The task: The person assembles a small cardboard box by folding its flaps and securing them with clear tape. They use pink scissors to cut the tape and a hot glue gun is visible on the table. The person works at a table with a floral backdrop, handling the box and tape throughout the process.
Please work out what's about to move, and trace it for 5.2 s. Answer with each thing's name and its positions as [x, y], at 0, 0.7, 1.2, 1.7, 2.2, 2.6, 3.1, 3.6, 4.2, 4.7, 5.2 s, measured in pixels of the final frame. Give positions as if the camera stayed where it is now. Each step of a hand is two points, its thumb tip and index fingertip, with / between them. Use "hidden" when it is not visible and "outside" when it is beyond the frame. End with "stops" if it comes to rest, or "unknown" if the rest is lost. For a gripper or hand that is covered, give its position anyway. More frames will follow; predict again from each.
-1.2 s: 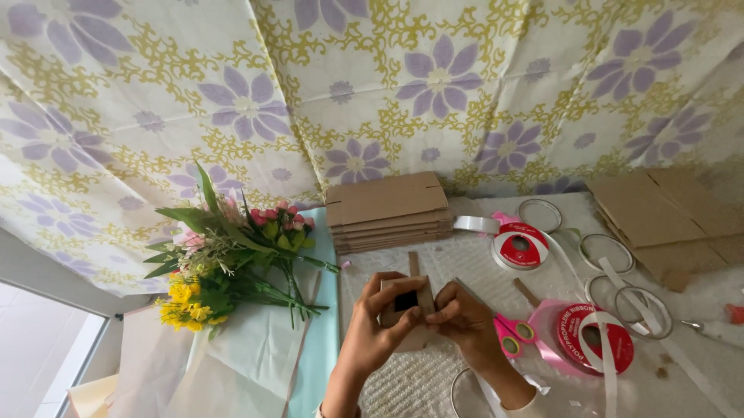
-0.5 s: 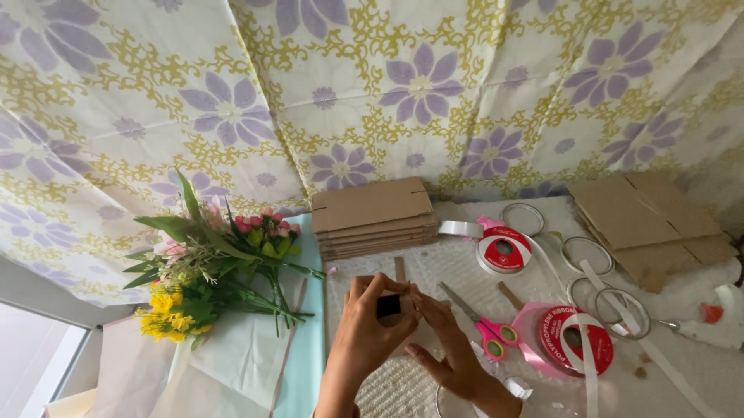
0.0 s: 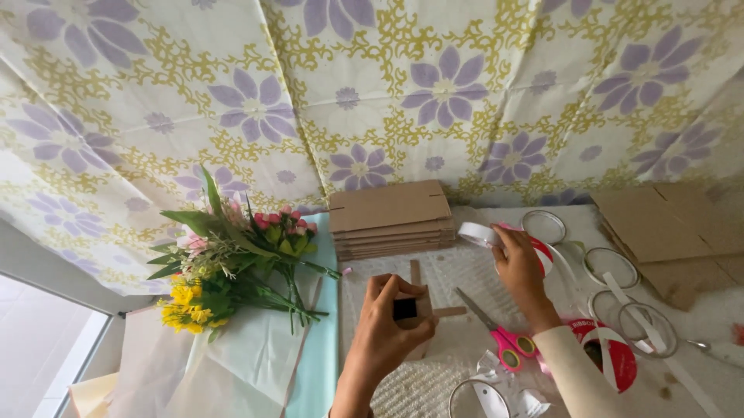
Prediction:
small brown cardboard box with square hole: [410, 318] [412, 320] [420, 319] [418, 313] [421, 315] [418, 316] [425, 313] [417, 321] [406, 332] [416, 323] [431, 334]
roll of clear tape: [479, 236] [466, 268] [474, 281] stops
left hand: [432, 323]/[420, 300] [436, 327]/[424, 302] [448, 351]/[408, 295] [443, 337]/[434, 332] [441, 342]/[436, 338] [441, 345]/[428, 332] [448, 340]/[433, 324] [402, 305]/[409, 293] [398, 294]/[397, 303] [403, 304]/[409, 297] [434, 320]/[438, 311]
right hand: [492, 245]/[493, 224] [487, 264]/[480, 254] [443, 310]/[436, 293] [437, 315]/[434, 291] [440, 306]/[446, 300] [439, 303]/[430, 293] [446, 296]/[436, 291] [441, 303]/[435, 299] [431, 315]/[424, 312] [447, 315]/[430, 315] [445, 342]/[447, 344]

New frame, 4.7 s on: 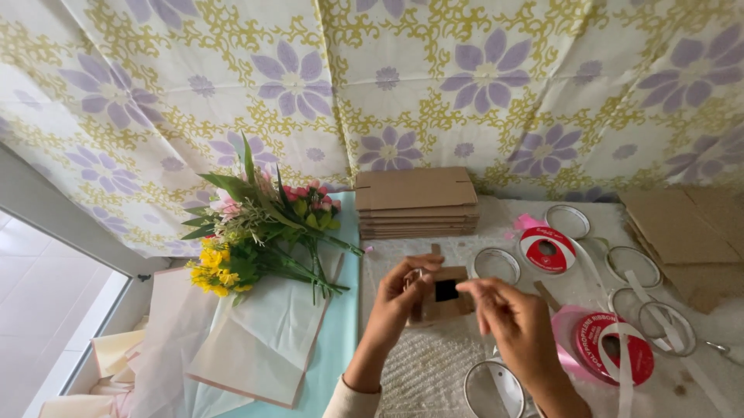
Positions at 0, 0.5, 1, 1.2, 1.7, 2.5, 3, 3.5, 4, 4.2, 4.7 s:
small brown cardboard box with square hole: [442, 297] [453, 310] [457, 313] [453, 306] [453, 302] [438, 296] [445, 290] [446, 298] [446, 294] [446, 291] [443, 288]
left hand: [430, 278]/[436, 272] [460, 296]/[464, 287] [466, 304]/[469, 294] [459, 292]/[459, 285] [454, 290]/[457, 282] [419, 248]/[423, 252] [428, 252]/[435, 258] [452, 285]/[461, 280] [458, 286]/[446, 283] [454, 280]/[448, 270] [448, 278]/[458, 284]
right hand: [475, 291]/[456, 290] [465, 320]/[467, 322] [472, 321]/[472, 331] [469, 308]/[487, 322] [464, 324]/[484, 328] [441, 295]/[462, 235] [455, 306]/[481, 271] [456, 301]/[470, 267] [461, 302]/[467, 275] [460, 300]/[484, 263] [459, 296]/[470, 269]

